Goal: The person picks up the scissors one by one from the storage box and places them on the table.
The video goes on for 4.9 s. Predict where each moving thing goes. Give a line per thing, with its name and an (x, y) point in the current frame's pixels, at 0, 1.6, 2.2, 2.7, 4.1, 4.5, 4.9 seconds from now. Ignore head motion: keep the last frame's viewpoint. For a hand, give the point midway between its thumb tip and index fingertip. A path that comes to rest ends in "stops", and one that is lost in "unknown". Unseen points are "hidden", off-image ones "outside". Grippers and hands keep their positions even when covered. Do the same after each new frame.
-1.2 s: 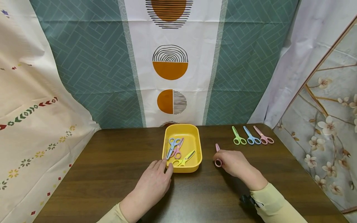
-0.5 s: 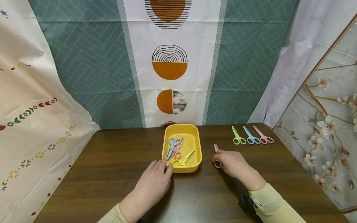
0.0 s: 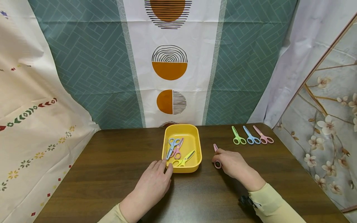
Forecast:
pink scissors: (218, 154) (218, 154) (219, 154) (218, 155) (218, 153) (218, 150) (220, 146)
right hand: (216, 164) (213, 172) (212, 172) (211, 173) (212, 169) (212, 166) (213, 161)

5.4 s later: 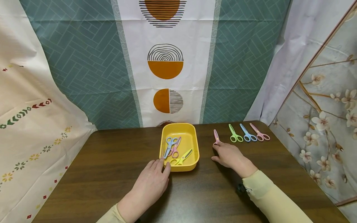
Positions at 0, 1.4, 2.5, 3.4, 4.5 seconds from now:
pink scissors: (217, 139) (222, 133) stops
yellow scissors: (181, 159) (181, 159) (181, 159) (181, 159) (169, 161)
yellow storage box: (180, 147) (177, 148) (174, 148) (171, 148) (171, 148)
right hand: (211, 154) (215, 146) (218, 147) (193, 143) (170, 161)

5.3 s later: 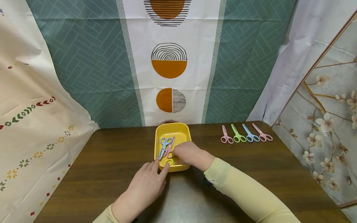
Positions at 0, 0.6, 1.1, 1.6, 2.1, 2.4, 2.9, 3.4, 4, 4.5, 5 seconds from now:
yellow scissors: (173, 160) (173, 160) (173, 159) (174, 159) (174, 158) (174, 159) (176, 157) (178, 154) stops

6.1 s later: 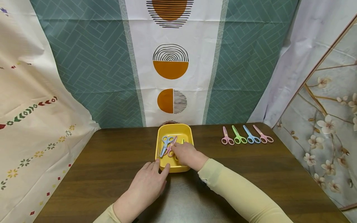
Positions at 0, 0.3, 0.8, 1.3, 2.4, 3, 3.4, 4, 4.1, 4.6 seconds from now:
yellow scissors: (179, 154) (179, 153) (179, 153) (178, 153) (178, 147) (180, 147) (186, 147) (197, 142) (199, 142) (207, 142)
right hand: (173, 155) (172, 155) (173, 156) (173, 156) (177, 148) (180, 149) (186, 148) (197, 145) (200, 145) (208, 145)

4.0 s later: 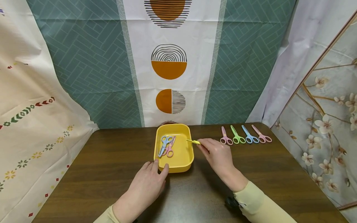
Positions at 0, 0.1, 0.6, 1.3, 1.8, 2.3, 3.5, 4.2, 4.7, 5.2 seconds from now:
yellow scissors: (195, 142) (197, 143) (206, 142) (210, 149) (209, 155) (209, 156) (209, 156) (210, 148) (211, 144) (210, 139)
right hand: (196, 145) (198, 145) (207, 145) (211, 152) (210, 166) (209, 169) (205, 177) (205, 166) (205, 160) (204, 154)

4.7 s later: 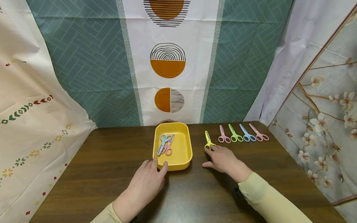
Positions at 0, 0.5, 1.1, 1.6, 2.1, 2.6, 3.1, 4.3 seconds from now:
yellow scissors: (209, 142) (209, 137) (209, 135) stops
right hand: (203, 158) (202, 152) (202, 150) stops

